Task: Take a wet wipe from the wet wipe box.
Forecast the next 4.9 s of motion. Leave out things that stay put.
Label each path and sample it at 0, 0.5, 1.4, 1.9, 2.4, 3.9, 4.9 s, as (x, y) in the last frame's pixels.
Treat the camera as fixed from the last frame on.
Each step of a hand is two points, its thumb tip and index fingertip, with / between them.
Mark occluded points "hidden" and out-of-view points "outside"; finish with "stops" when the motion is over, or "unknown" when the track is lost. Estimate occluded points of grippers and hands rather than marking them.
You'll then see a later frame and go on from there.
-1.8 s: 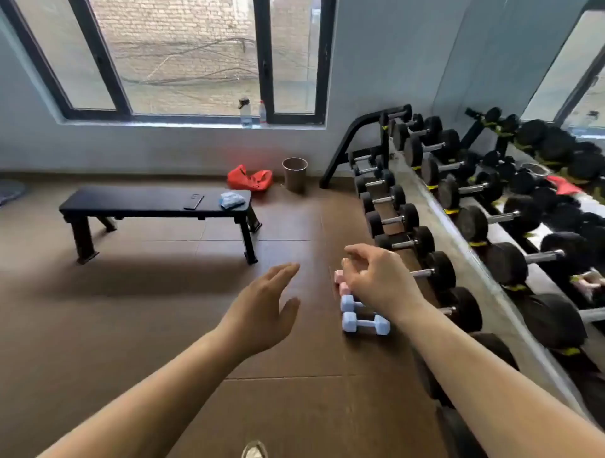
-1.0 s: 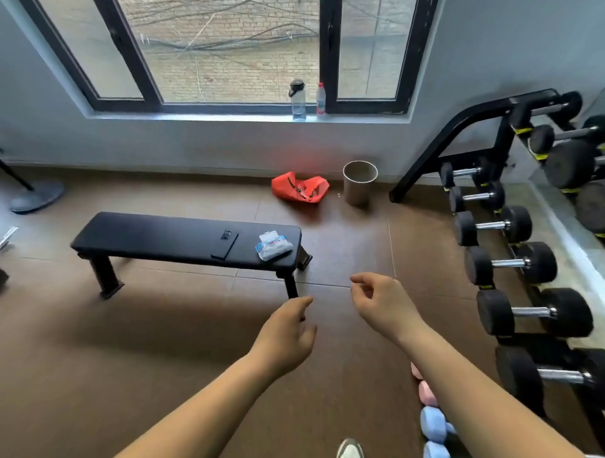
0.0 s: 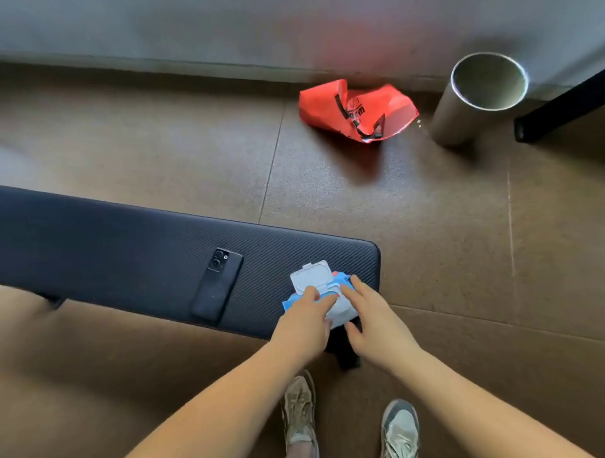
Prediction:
blue and white wet wipe pack: (323, 298) (329, 299) (338, 294) (343, 296) (347, 295) (342, 294) (340, 296)
left hand: (329, 319)/(334, 297) (337, 302)/(325, 293) (310, 304)/(323, 300) (337, 305)/(328, 308) (339, 290)/(336, 284) (335, 287)/(332, 281) (336, 290)/(322, 280)
right hand: (350, 321)/(343, 284) (342, 294)/(344, 277) (341, 310)/(342, 282) (343, 310)/(343, 283) (349, 308)/(345, 284) (344, 306)/(340, 284) (342, 279)/(338, 268)

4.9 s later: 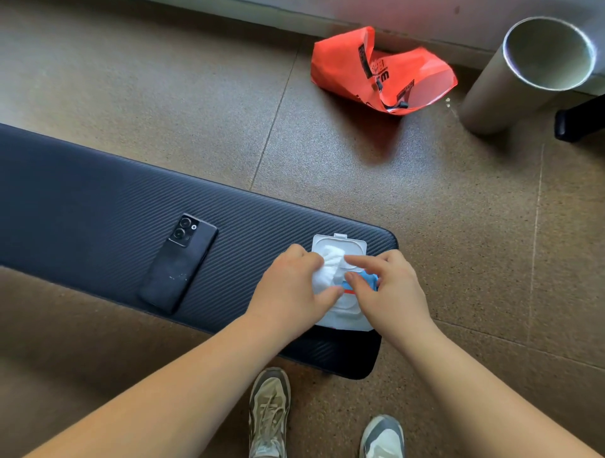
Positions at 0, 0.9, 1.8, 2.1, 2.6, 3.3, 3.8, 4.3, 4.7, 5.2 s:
white wet wipe: (328, 267) (332, 269) (362, 306) (366, 306) (363, 292) (263, 260) (311, 302) hidden hidden hidden
left hand: (339, 288)/(320, 272) (326, 267)/(337, 257) (379, 289)/(346, 244) (365, 286)/(379, 267) (365, 276)/(357, 279) (236, 268)/(254, 254) (280, 276)/(289, 283) unknown
right hand: (347, 273)/(344, 258) (334, 273)/(333, 277) (381, 273)/(382, 277) (386, 270)/(385, 271) (385, 283)/(398, 271) (471, 333)/(469, 311) (363, 314)/(362, 300) unknown

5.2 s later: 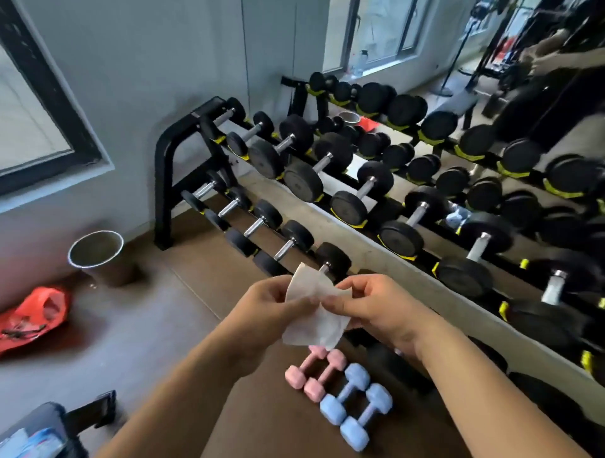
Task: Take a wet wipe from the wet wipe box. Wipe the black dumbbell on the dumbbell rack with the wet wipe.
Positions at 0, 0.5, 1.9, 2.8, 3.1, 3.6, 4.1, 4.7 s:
white wet wipe: (314, 308) (508, 327) outside outside outside outside outside outside
left hand: (315, 299)/(319, 293) (505, 321)/(497, 313) outside outside outside outside outside outside
right hand: (323, 302)/(327, 301) (529, 315)/(520, 312) outside outside outside outside stops

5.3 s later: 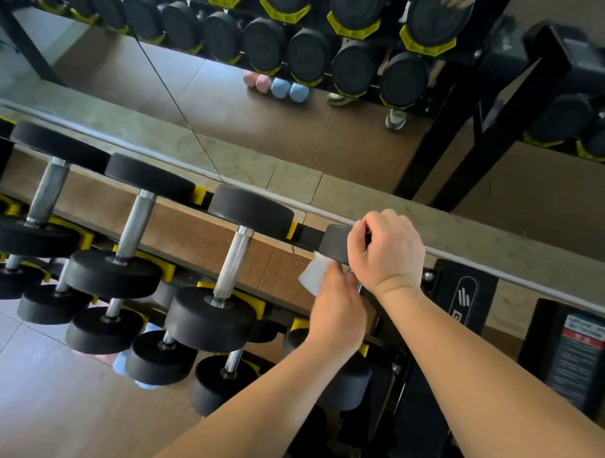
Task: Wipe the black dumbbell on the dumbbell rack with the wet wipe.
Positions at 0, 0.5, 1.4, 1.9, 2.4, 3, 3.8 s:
white wet wipe: (317, 274) (293, 296) (312, 284) (327, 300) (355, 361) (373, 352) (364, 297)
left hand: (352, 276)/(345, 261) (319, 293)/(315, 287) (322, 289)/(326, 280) (338, 315)/(345, 298) (345, 328)/(360, 325) (323, 318)/(329, 299) (323, 347)/(320, 327)
right hand: (362, 220)/(364, 238) (362, 222)/(364, 239) (363, 220)/(367, 236) (364, 221)/(366, 240) (356, 346)/(344, 326) (402, 336)/(420, 353) (349, 316)/(352, 293)

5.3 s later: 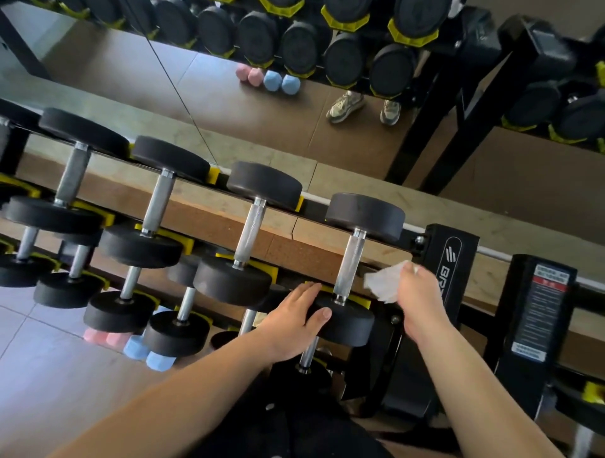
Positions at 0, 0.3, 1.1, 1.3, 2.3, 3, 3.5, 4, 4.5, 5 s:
white wet wipe: (386, 282) (341, 245) (363, 249) (367, 276) (360, 246) (349, 294) (305, 253) (319, 249) (331, 245) (328, 281)
left hand: (330, 308)/(320, 282) (331, 308)/(320, 281) (331, 310)/(320, 281) (330, 310)/(320, 281) (324, 300)/(321, 281) (343, 305)/(346, 280) (300, 235)/(311, 249) (362, 241)/(338, 226) (339, 263)/(334, 258) (353, 305)/(351, 276)
right hand: (406, 266)/(397, 264) (343, 257)/(366, 233) (342, 272)/(358, 251) (342, 287)/(339, 286) (336, 264)/(355, 243) (365, 262)/(346, 269) (383, 209)/(380, 201) (366, 186)/(370, 201) stops

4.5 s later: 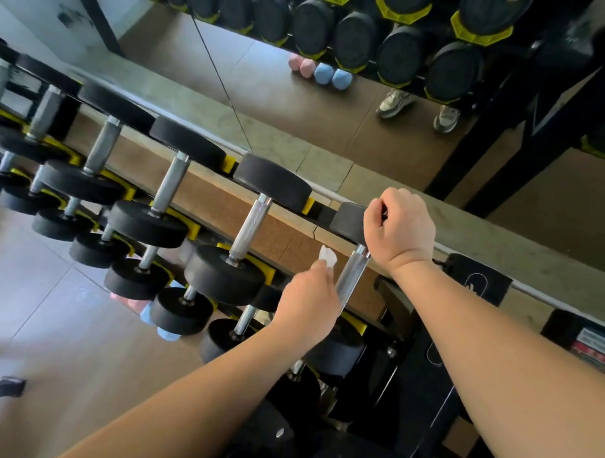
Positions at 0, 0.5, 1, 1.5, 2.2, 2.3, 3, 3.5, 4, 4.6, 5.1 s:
white wet wipe: (327, 257) (316, 295) (336, 281) (342, 261) (352, 264) (329, 285) (344, 307) (354, 295) (352, 284) (336, 299) (333, 272)
left hand: (331, 278)/(328, 272) (337, 328)/(343, 295) (343, 326)/(345, 288) (348, 306)/(348, 255) (347, 304)/(354, 263) (334, 313)/(346, 288) (332, 294)/(348, 286) (317, 272)/(322, 259) (299, 257)/(308, 234) (308, 311)/(317, 300) (308, 312)/(317, 302)
right hand: (377, 200)/(380, 218) (378, 200)/(381, 218) (378, 202)/(382, 219) (378, 199)/(379, 217) (379, 202)/(381, 219) (378, 202)/(382, 220) (347, 299)/(338, 284) (371, 284)/(368, 291) (392, 268)/(391, 274) (332, 302)/(335, 283) (328, 295)/(329, 297)

